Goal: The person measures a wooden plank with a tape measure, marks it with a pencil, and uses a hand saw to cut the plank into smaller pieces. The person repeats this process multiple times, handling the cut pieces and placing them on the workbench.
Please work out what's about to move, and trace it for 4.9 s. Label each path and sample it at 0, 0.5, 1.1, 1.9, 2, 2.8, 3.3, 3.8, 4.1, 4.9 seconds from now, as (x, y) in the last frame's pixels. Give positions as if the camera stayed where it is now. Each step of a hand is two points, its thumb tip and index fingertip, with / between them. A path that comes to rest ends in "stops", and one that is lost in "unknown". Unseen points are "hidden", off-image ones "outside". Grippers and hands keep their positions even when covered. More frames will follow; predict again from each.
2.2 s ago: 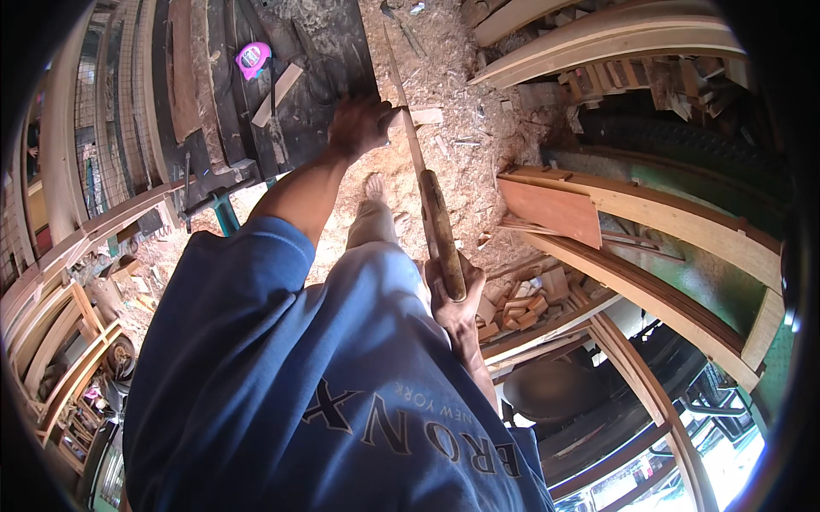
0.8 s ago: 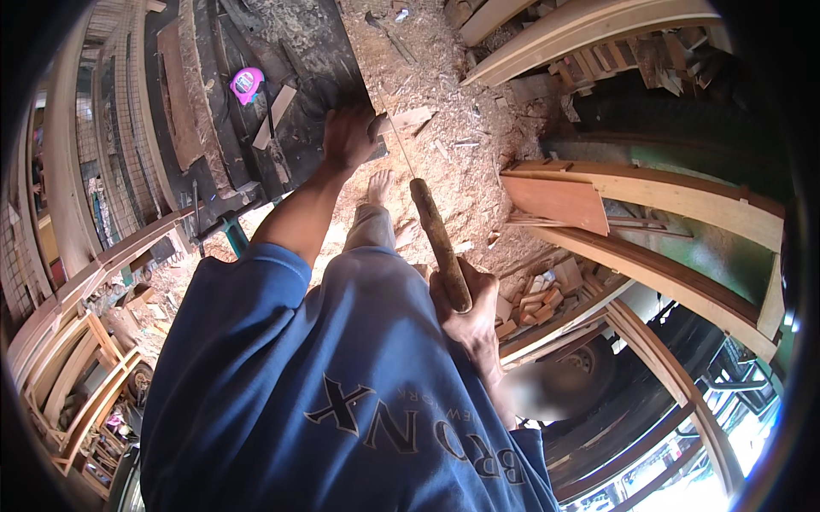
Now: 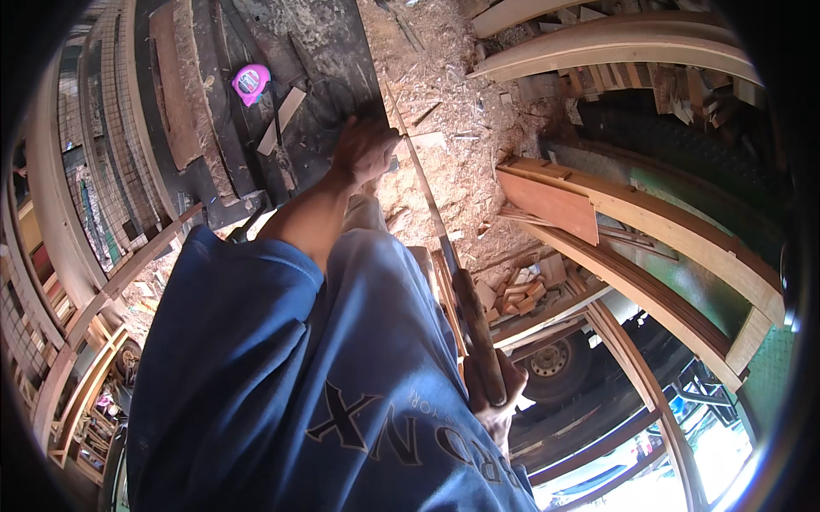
hand saw with wooden handle: (452, 262) (457, 286) (437, 245) (454, 296) (442, 261) (453, 288) (424, 193) (412, 155) stops
short sawn wooden strip: (400, 145) (403, 144) (401, 142) (401, 145) (401, 146) (399, 145) (400, 163) (395, 137) stops
left hand: (392, 143)/(393, 140) (392, 143)/(398, 139) (392, 144)/(394, 141) (394, 142)/(393, 139) (395, 145)/(392, 142) (385, 159)/(388, 147) (380, 175)/(397, 164) (387, 149)/(397, 138) (386, 148)/(386, 134) (387, 138)/(388, 125)
right hand: (471, 354)/(471, 351) (470, 373)/(470, 364) (447, 332)/(444, 329) (469, 378)/(465, 362) (459, 347)/(453, 335) (463, 367)/(462, 360) (433, 264)/(432, 281) (424, 239)/(431, 254) (427, 235)/(433, 245) (419, 239)/(427, 249)

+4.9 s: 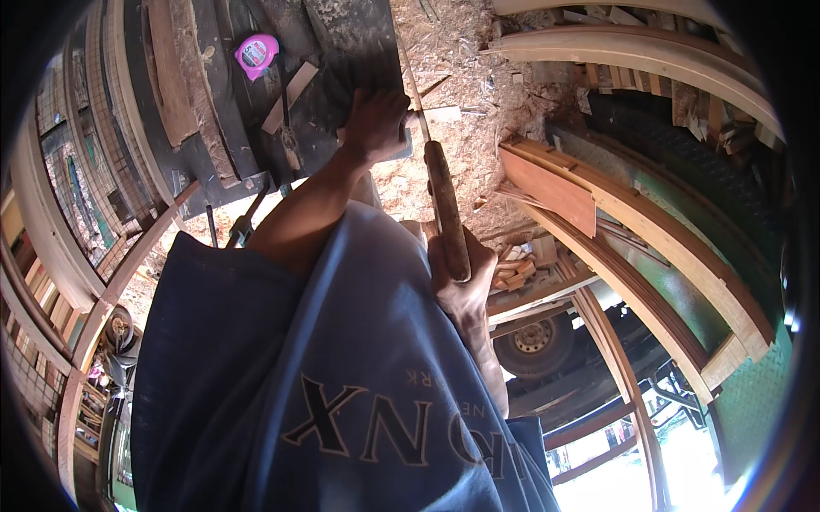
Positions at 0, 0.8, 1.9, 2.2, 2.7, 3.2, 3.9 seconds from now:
hand saw with wooden handle: (432, 151) (469, 264) (436, 142) (468, 302) (439, 163) (443, 177) (460, 270)
short sawn wooden strip: (410, 119) (412, 120) (404, 121) (411, 115) (412, 137) (415, 118) (412, 116)
left hand: (402, 120)/(404, 107) (399, 124)/(402, 115) (394, 113)/(399, 108) (398, 118)/(403, 112) (399, 138)/(406, 132) (402, 120)/(403, 115) (398, 114)/(402, 108)
right hand: (436, 241)/(442, 251) (477, 342)/(479, 319) (440, 238)/(444, 234) (467, 363)/(469, 329) (429, 242)/(430, 261) (440, 260)/(443, 269) (453, 349)/(454, 345)

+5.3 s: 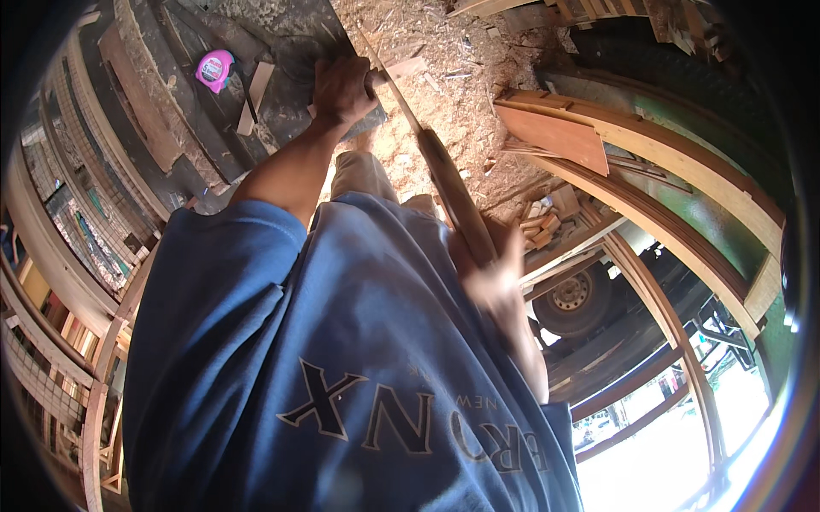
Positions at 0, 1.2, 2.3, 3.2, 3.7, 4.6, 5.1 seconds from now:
hand saw with wooden handle: (430, 143) (396, 72) (403, 94) (477, 183) (494, 129) hidden hidden
short sawn wooden strip: (378, 78) (370, 79) (376, 79) (366, 86) (345, 116) (385, 190) (363, 213)
short pale wooden block: (255, 99) (255, 99) (255, 99) (255, 99) (255, 99) (255, 103) (279, 124)
left hand: (367, 78)/(365, 77) (368, 79)/(365, 76) (370, 75)/(367, 73) (384, 84)/(382, 71) (358, 98)/(356, 91) (324, 189)/(342, 176) (310, 205)/(314, 194)
right hand: (457, 242)/(458, 230) (415, 141)/(415, 147) (427, 167)/(430, 168) (480, 220)/(476, 230) (476, 162)/(478, 147) (285, 78)/(266, 77) (297, 90)/(274, 103)

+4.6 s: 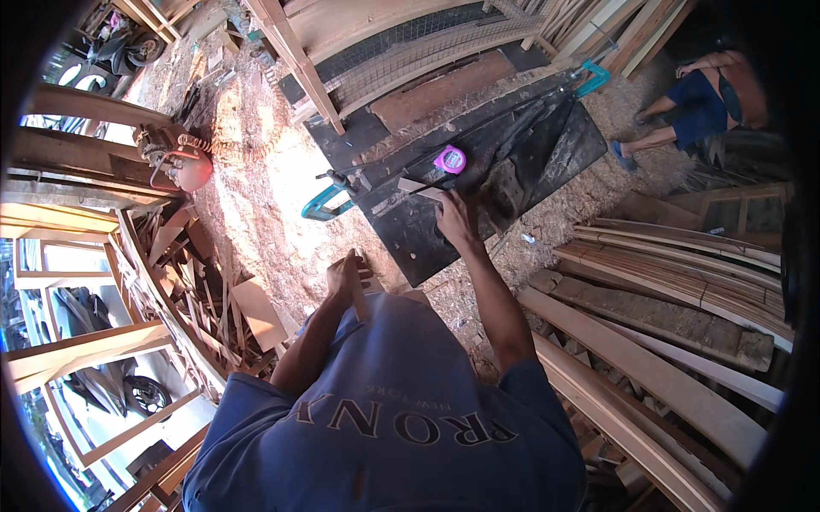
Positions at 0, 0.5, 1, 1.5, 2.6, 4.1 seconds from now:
short sawn wooden strip: (359, 297) (334, 282) (342, 275) (363, 280) (345, 283) (172, 316)
short pale wooden block: (423, 191) (413, 215) (362, 258) (367, 281) (361, 289) (171, 319)
left hand: (353, 249)/(362, 260) (337, 238)/(342, 238) (342, 231)/(338, 234) (354, 258)/(364, 253) (336, 273)/(331, 270) (158, 305)/(159, 298)
right hand: (438, 210)/(439, 196) (433, 222)/(424, 207) (367, 269)/(373, 251) (372, 294)/(373, 275) (382, 304)/(379, 285) (196, 324)/(182, 315)

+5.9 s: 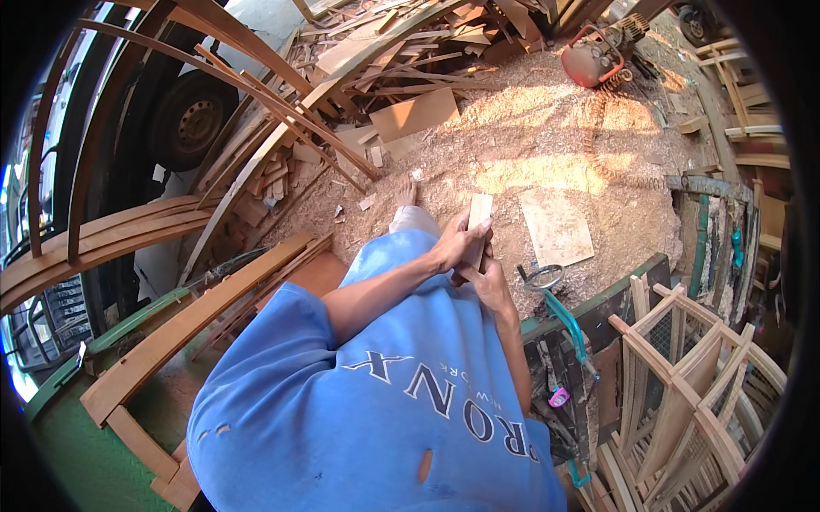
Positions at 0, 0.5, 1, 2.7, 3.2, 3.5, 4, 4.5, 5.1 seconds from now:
short sawn wooden strip: (474, 227) (361, 143) (279, 179) (326, 152) (314, 151) (300, 11) (263, 9) (279, 72) (306, 118)
short pale wooden block: (479, 230) (368, 140) (283, 176) (331, 153) (320, 153) (313, 10) outside (292, 61) (317, 108)
long wooden stick: hidden hidden hidden (461, 67) (452, 88) (326, 44) outside (303, 54) (325, 103)
left hand: (491, 217)/(487, 218) (382, 145)/(377, 145) (295, 169)/(294, 173) (335, 149)/(337, 156) (318, 134)/(323, 138) (314, 11)/(328, 6) (288, 19)/outside (305, 84)/(301, 54) (325, 130)/(328, 106)
right hand: (457, 261)/(459, 252) (468, 208)/(475, 203) (363, 140)/(367, 136) (591, 17)/(584, 12) (572, 5)/outside outside (259, 12)/outside (270, 81)/(276, 38) (289, 124)/(307, 88)

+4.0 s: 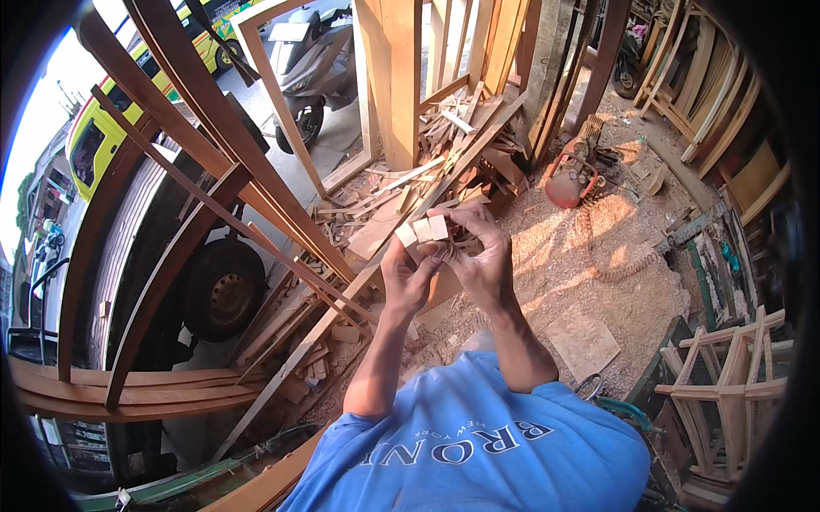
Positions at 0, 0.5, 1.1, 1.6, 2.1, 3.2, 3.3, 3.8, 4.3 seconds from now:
short sawn wooden strip: (406, 236) (423, 297) (432, 330) (358, 242) (320, 257) (353, 295) (354, 296) (354, 312) (370, 288)
short pale wooden block: (430, 230) (446, 292) (451, 324) (374, 241) (339, 258) (379, 299) (380, 302) (380, 317) (450, 254)
long wooden stick: (457, 237) (471, 292) (470, 324) (411, 288) (376, 268) (414, 317) (415, 321) (414, 332) (482, 312)
left hand: (442, 255)/(427, 224) (451, 309)/(443, 282) (454, 339)/(449, 319) (384, 240)/(381, 228) (337, 244)/(332, 238) (376, 281)/(358, 274) (375, 283)/(360, 278) (364, 297)/(357, 295) (387, 280)/(383, 279)
right hand: (422, 247)/(432, 213) (437, 311)/(440, 274) (440, 341)/(446, 310) (445, 282)/(452, 258) (393, 292)/(395, 263) (403, 317)/(402, 303) (402, 321)/(400, 307) (399, 332)/(398, 321) (465, 282)/(462, 272)

